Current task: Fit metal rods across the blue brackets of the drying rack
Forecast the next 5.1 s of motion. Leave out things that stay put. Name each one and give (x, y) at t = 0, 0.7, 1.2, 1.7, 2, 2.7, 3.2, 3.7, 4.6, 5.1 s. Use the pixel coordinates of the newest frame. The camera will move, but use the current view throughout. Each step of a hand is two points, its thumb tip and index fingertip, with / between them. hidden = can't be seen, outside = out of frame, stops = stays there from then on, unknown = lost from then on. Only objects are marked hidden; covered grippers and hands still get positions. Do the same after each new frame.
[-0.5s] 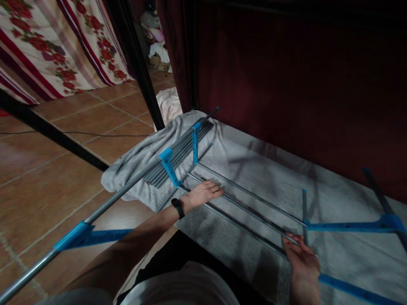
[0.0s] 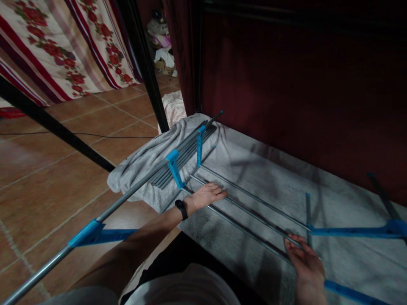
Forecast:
gray metal rod: (245, 209) (240, 198) (240, 196) (247, 193) (263, 188) (270, 162) (238, 186) (234, 186) (242, 187) (245, 185)
left hand: (218, 196)/(227, 195) (216, 189)/(222, 188) (217, 189)/(222, 187) (219, 185)/(224, 185) (222, 182)/(226, 182) (252, 192)/(251, 182) (251, 196)/(251, 195) (235, 185)/(232, 185) (244, 188)/(243, 187) (246, 186)/(242, 187)
right hand: (301, 247)/(308, 243) (299, 230)/(300, 231) (301, 224)/(302, 230) (306, 216)/(307, 217) (301, 196)/(299, 190) (262, 159)/(254, 144) (239, 193)/(236, 180) (309, 251)/(310, 254) (317, 219)/(315, 220) (322, 229)/(319, 231)

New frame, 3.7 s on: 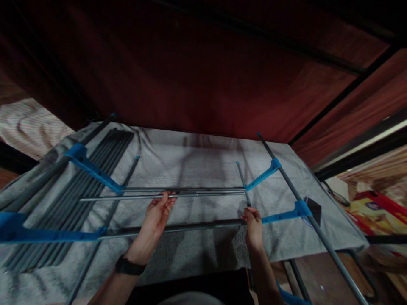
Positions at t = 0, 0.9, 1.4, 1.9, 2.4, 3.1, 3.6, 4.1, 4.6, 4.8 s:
gray metal rod: (170, 196) (181, 191) (181, 189) (178, 191) (178, 190) (178, 188) (179, 186) (181, 191) (184, 192) (188, 188)
left hand: (172, 194)/(168, 196) (184, 191)/(180, 191) (184, 188)/(178, 193) (185, 188)/(180, 191) (185, 187)/(181, 189) (186, 185)/(181, 188) (187, 182)/(183, 185) (186, 185)/(185, 189) (187, 187)/(186, 192) (166, 191)/(161, 195)
right hand: (248, 210)/(250, 210) (245, 183)/(245, 184) (250, 188)/(250, 190) (249, 186)/(252, 183) stops

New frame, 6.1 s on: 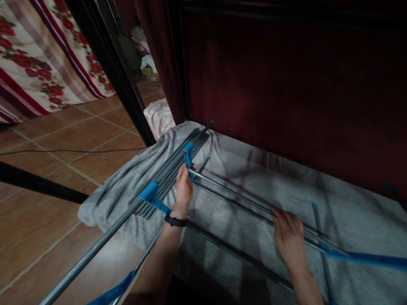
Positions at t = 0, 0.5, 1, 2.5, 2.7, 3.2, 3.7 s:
right hand: (275, 222)/(269, 209) (194, 177)/(192, 171) (192, 173)/(191, 172) (196, 179)/(193, 180) stops

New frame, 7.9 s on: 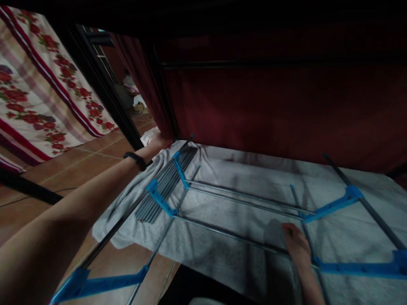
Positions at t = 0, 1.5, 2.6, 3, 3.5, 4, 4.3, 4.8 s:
gray metal rod: hidden (176, 122) (209, 182) (209, 174) (212, 169) (243, 213) (233, 220) (233, 226)
right hand: (287, 230)/(282, 227) (286, 229)/(280, 227) (298, 207)/(298, 209) (297, 194)/(298, 198) (292, 186)/(294, 189) (279, 219)/(280, 217) (284, 223)/(285, 221) (288, 237)/(287, 237)

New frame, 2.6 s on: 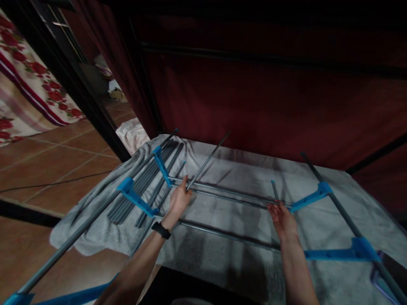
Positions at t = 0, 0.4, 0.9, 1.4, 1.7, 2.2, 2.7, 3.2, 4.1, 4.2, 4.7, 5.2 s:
gray metal rod: (194, 180) (194, 171) (197, 167) (227, 210) (217, 217) (217, 223) (222, 223) (222, 227) (221, 228) (222, 228) (222, 225) (224, 231)
left hand: (188, 191)/(185, 177) (191, 178)/(191, 170) (195, 173)/(195, 165) (207, 215)/(211, 215) (198, 222)/(202, 221) (194, 221)/(202, 220) (199, 222)/(202, 216) (206, 226)/(215, 224) (206, 230)/(215, 225) (206, 231)/(215, 225) (193, 217)/(193, 218) (178, 212)/(177, 211)
right hand: (277, 203)/(277, 204) (277, 190)/(278, 193) (273, 183)/(275, 186) (261, 215)/(262, 212) (264, 218)/(266, 216) (268, 231)/(267, 230) (271, 243)/(274, 235) (278, 237)/(278, 236) stops

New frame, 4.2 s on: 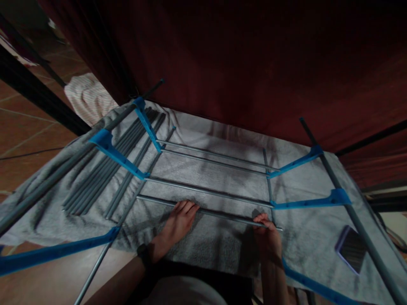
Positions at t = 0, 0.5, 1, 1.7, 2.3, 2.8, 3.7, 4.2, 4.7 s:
left hand: (190, 215)/(201, 209) (174, 205)/(175, 205) (157, 198)/(155, 197) (162, 196)/(164, 193) stops

